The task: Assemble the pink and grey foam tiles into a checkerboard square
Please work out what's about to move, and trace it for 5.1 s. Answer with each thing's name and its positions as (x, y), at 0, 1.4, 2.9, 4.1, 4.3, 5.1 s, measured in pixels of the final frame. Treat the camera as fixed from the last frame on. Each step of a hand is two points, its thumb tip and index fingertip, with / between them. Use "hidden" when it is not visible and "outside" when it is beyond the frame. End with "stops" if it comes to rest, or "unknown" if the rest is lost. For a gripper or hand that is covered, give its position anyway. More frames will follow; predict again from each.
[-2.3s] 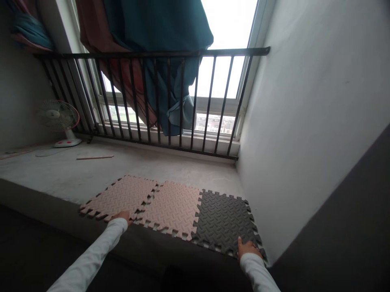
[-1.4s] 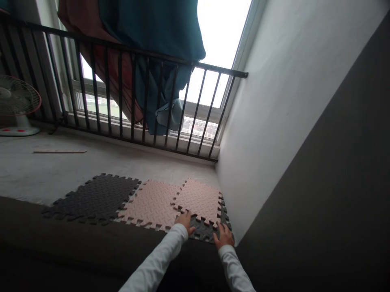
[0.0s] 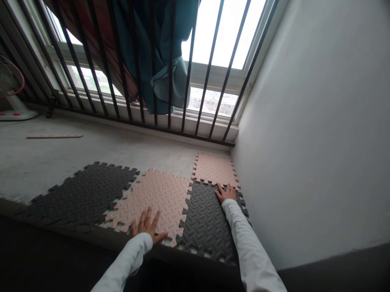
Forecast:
grey foam tile: (85, 193) (85, 193) (86, 194) (173, 160) stops
left hand: (163, 232)/(158, 212) (164, 230)/(159, 212) (97, 225)/(98, 218) (190, 173)/(190, 171) (192, 175)/(192, 174) (193, 178)/(193, 177)
right hand: (215, 191)/(220, 184) (215, 189)/(224, 184) (199, 197)/(207, 183) stops

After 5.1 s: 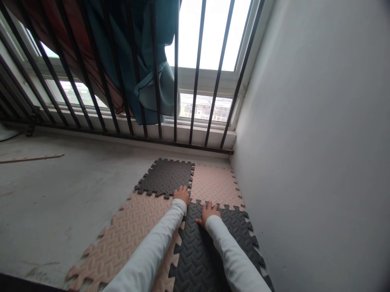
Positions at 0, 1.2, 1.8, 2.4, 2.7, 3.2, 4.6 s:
left hand: (188, 197)/(188, 195) (155, 197)/(152, 188) (147, 202)/(140, 191) (146, 203)/(141, 191) unknown
right hand: (193, 224)/(204, 203) (193, 223)/(205, 203) (190, 213)/(200, 197) (180, 187)/(188, 179) (183, 178)/(191, 172) (183, 173)/(191, 167) (224, 268)/(229, 245)

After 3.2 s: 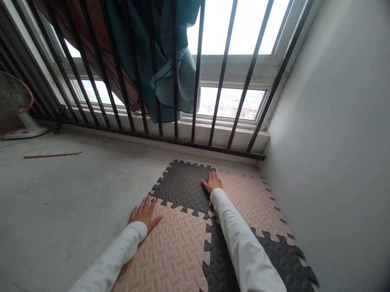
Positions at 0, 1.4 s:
right hand: (203, 180)/(212, 173) outside

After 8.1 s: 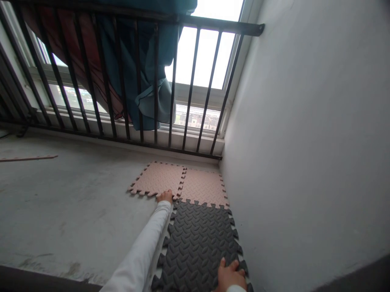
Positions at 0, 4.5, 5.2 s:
pink foam tile: (158, 180) (63, 259) (63, 254)
left hand: (169, 195)/(170, 194) outside outside
right hand: outside/(225, 258) (212, 291)/(224, 255) (211, 287)/(231, 263)

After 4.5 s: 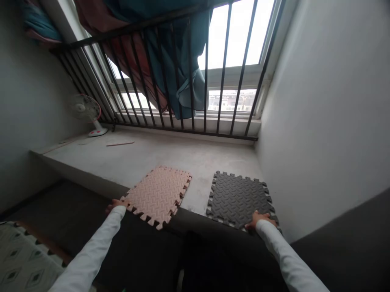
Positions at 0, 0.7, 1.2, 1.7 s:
left hand: (129, 196)/(125, 194) (159, 215)/(162, 208) (162, 212)/(165, 206) (162, 215)/(164, 209)
right hand: (247, 227)/(258, 211) (246, 225)/(264, 217) (243, 231)/(262, 222) (268, 236)/(273, 239)

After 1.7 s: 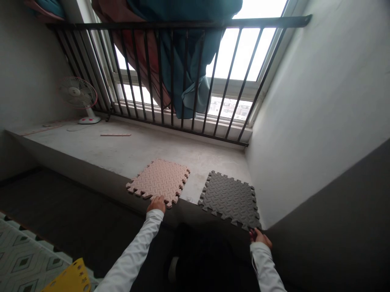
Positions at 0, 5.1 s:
pink foam tile: (160, 181) (153, 176)
right hand: (252, 223)/(255, 226) (256, 220)/(251, 218)

